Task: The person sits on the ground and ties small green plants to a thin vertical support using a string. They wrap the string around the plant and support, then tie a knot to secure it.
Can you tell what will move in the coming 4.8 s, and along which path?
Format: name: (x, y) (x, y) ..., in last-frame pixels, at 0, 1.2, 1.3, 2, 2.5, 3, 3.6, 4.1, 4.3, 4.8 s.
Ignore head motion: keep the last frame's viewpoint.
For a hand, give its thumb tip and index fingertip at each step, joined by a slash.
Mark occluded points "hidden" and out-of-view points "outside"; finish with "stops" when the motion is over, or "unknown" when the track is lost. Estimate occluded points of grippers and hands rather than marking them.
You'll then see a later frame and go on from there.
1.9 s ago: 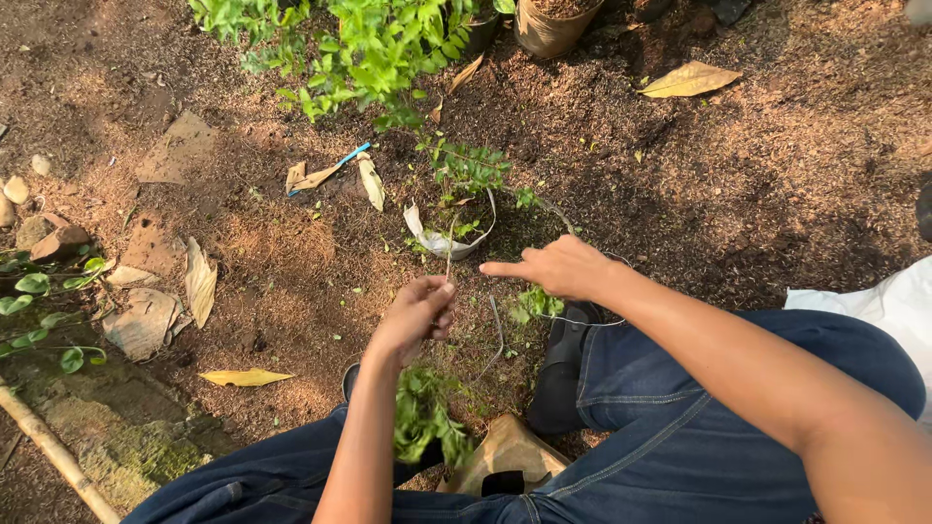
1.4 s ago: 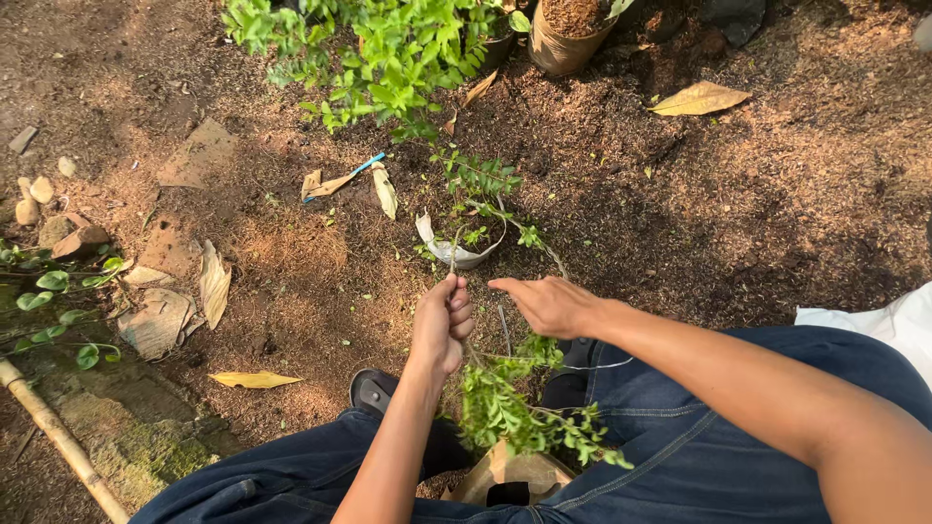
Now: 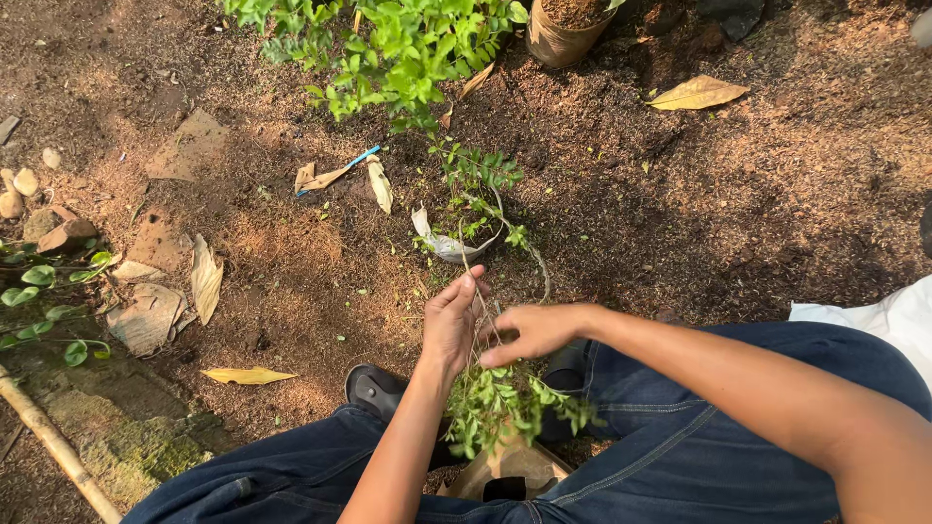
small leafy sapling with thin branches: (463, 247) (487, 242) (489, 244) (497, 242) stops
thin grey tying wire: (492, 332) (501, 304) (506, 303) (542, 278) (541, 276) (543, 270) (542, 269) stops
left hand: (470, 279)/(482, 269) (481, 286)/(486, 294) (487, 288)/(498, 306) (478, 306)/(479, 306) (524, 353)/(519, 346) (514, 370)/(517, 338) (514, 366)/(520, 347) (509, 363)/(492, 372) (529, 393)/(496, 413) (537, 387)/(545, 422)
right hand: (487, 355)/(487, 349) (511, 294)/(530, 316) (517, 290)/(537, 312) (543, 317)/(575, 298) (542, 295)/(564, 289) (541, 288)/(563, 283) (539, 286)/(565, 280) (538, 277)/(561, 275) (539, 276)/(558, 271) (542, 274)/(566, 268)

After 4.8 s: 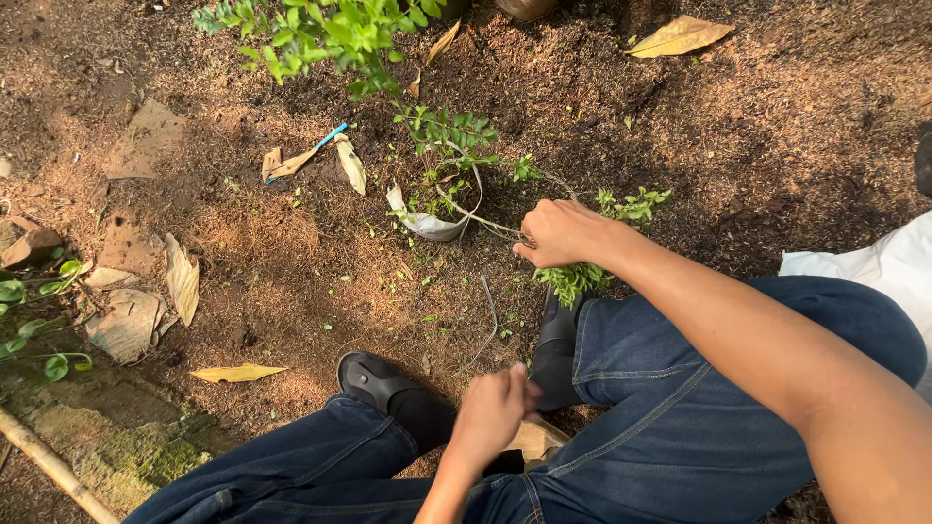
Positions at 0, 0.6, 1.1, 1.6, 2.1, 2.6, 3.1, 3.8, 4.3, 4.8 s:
small leafy sapling with thin branches: (475, 218) (469, 229) (472, 212) (471, 202) (473, 215) (464, 215) (461, 224) (420, 227) (438, 191) (430, 192)
thin grey tying wire: (521, 239) hidden hidden hidden hidden hidden (519, 312) (455, 315) (466, 280) (544, 240)
left hand: (521, 366)/(532, 399) (533, 364)/(553, 376) (514, 363)/(526, 390) (538, 377)/(537, 403) (555, 381)/(578, 403) (468, 270)/(459, 259) (497, 286)/(513, 292) (411, 281)/(417, 295) (388, 259)/(403, 270) (389, 291)/(406, 301)
right hand: (519, 251)/(544, 242) (508, 304)/(542, 282) (492, 242)/(522, 239) (490, 232)/(509, 240) (504, 250)/(519, 238) (496, 277)/(513, 261) (524, 276)/(522, 259) (520, 206)/(537, 181) (604, 213)/(584, 206) (625, 145)/(621, 134)

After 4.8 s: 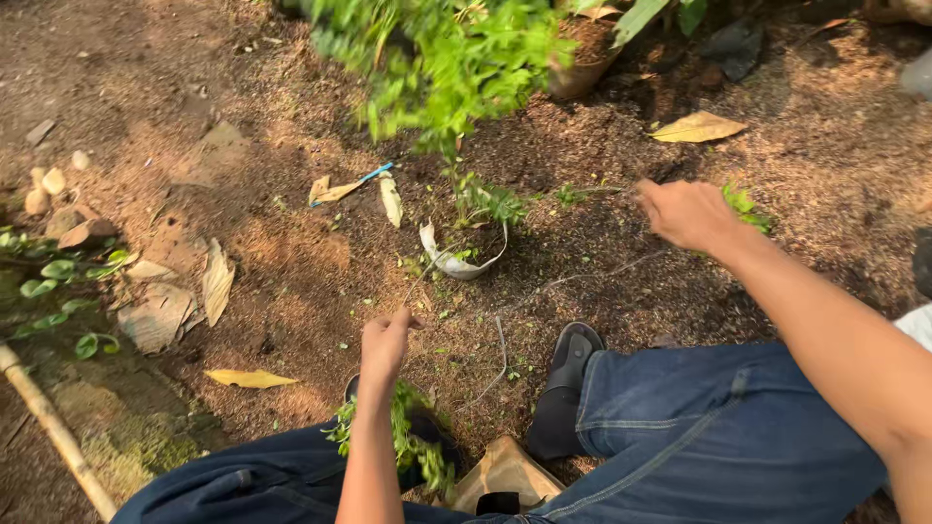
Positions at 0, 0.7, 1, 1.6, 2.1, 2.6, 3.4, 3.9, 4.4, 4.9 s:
small leafy sapling with thin branches: (459, 226) (471, 220) (464, 221) (455, 238) (464, 242) (477, 246) stops
thin grey tying wire: (561, 282) (564, 277) (550, 274) (524, 282) (479, 299) (507, 300) (500, 299) (619, 277) (631, 286) (630, 291)
left hand: (409, 313)/(423, 326) (400, 318)/(397, 329) (391, 322)/(390, 337) (458, 307)/(447, 323) (465, 307)/(445, 285) (474, 293)/(488, 299) (468, 294)/(471, 308) (456, 288)/(460, 295) (462, 295)/(488, 286) (473, 296)/(487, 296)
right hand: (645, 203)/(643, 193) (658, 204)/(637, 190) (663, 192)/(646, 177) (616, 191)/(613, 152) (504, 314)/(485, 290) (536, 301)/(520, 296) (509, 301)/(498, 295) (512, 317)/(509, 304) (514, 328)/(513, 316) (507, 325)/(505, 319)

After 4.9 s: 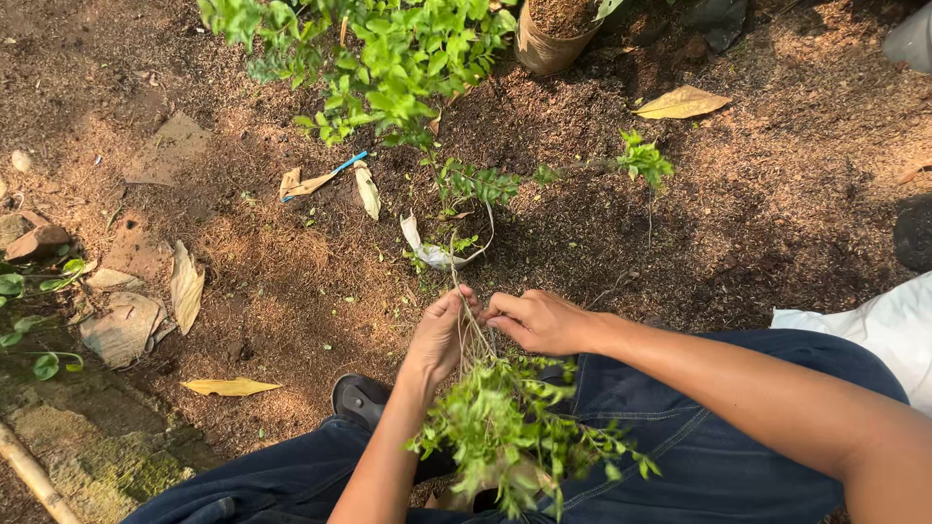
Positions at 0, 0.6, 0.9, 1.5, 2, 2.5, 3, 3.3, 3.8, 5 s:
thin grey tying wire: (615, 285) (623, 276) (647, 248) (651, 250) (642, 244) (613, 283) (607, 280) (609, 273) (622, 263) (636, 259)
left hand: (456, 296)/(470, 295) (466, 285)/(472, 309) (476, 280)/(466, 313) (459, 285)/(466, 308) (478, 332)/(488, 257) (496, 318)/(506, 304) (473, 320)/(488, 317) (476, 314)/(486, 317) (459, 299)/(465, 302) (463, 295)/(473, 287)
right hand: (492, 325)/(490, 319) (499, 344)/(492, 327) (492, 348)/(493, 334) (491, 353)/(495, 344) (500, 358)/(497, 349) (521, 364)/(514, 353) (492, 348)/(489, 329) (498, 335)/(496, 321) (504, 312)/(495, 306) (496, 318)/(501, 317)

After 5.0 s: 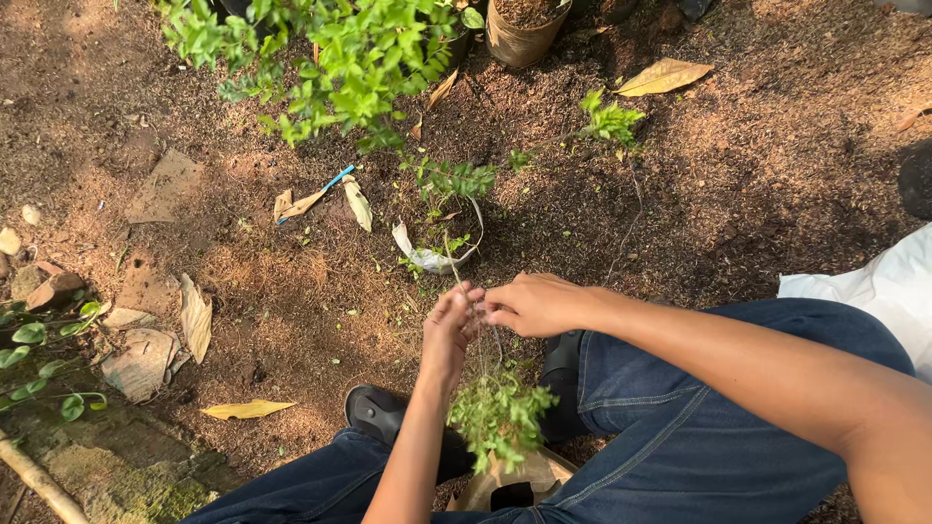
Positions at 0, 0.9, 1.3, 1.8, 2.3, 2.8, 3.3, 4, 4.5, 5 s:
small leafy sapling with thin branches: (449, 250) (454, 251) (456, 250) (462, 249) (458, 245) (469, 251) (456, 264) (447, 267) (444, 260) (444, 247)
thin grey tying wire: (623, 245) (641, 257) (646, 262) (665, 262) (660, 263) (499, 310) (478, 304) (475, 301) (474, 314) (620, 251)
left hand: (458, 298)/(468, 289) (467, 291)/(449, 252) (467, 296)/(455, 259) (468, 288)/(451, 249) (459, 266)/(476, 275) (464, 281)/(480, 285) (465, 309)/(479, 304) (452, 315)/(464, 307) (466, 317)/(472, 313) (466, 308)/(473, 306)
right hand: (489, 319)/(495, 317) (502, 338)/(524, 332) (507, 343)/(524, 335) (528, 345)/(544, 336) (520, 347)/(541, 338) (508, 329)/(534, 329) (496, 311)/(489, 294) (501, 306)/(485, 300) (500, 316)/(480, 306) (486, 309)/(477, 305)

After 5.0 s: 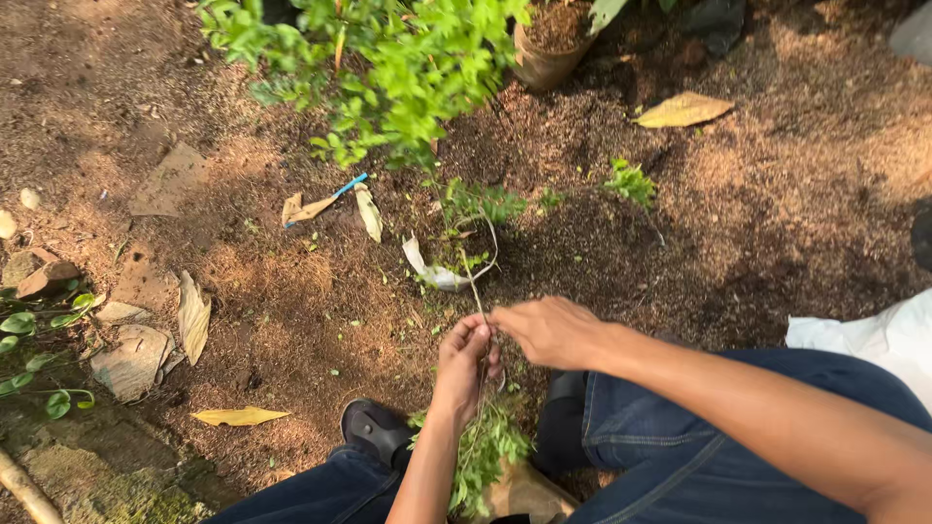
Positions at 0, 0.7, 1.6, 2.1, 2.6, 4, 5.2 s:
small leafy sapling with thin branches: (466, 262) (466, 256) (468, 263) (469, 253) (475, 226) (447, 209) (451, 226)
thin grey tying wire: (650, 279) (495, 322) (642, 279) (643, 263) hidden (487, 320) (500, 351)
left hand: (486, 326)/(492, 324) (484, 322)/(492, 318) (491, 330)/(495, 320) (501, 327)/(503, 319) (495, 287)/(500, 279) (472, 281)/(478, 283) (461, 284)/(467, 279)
right hand: (509, 329)/(498, 324) (512, 326)/(508, 319) (514, 341)/(486, 320) (520, 335)/(491, 316) (510, 311)/(506, 289) (489, 293)/(490, 294) (500, 313)/(479, 293)

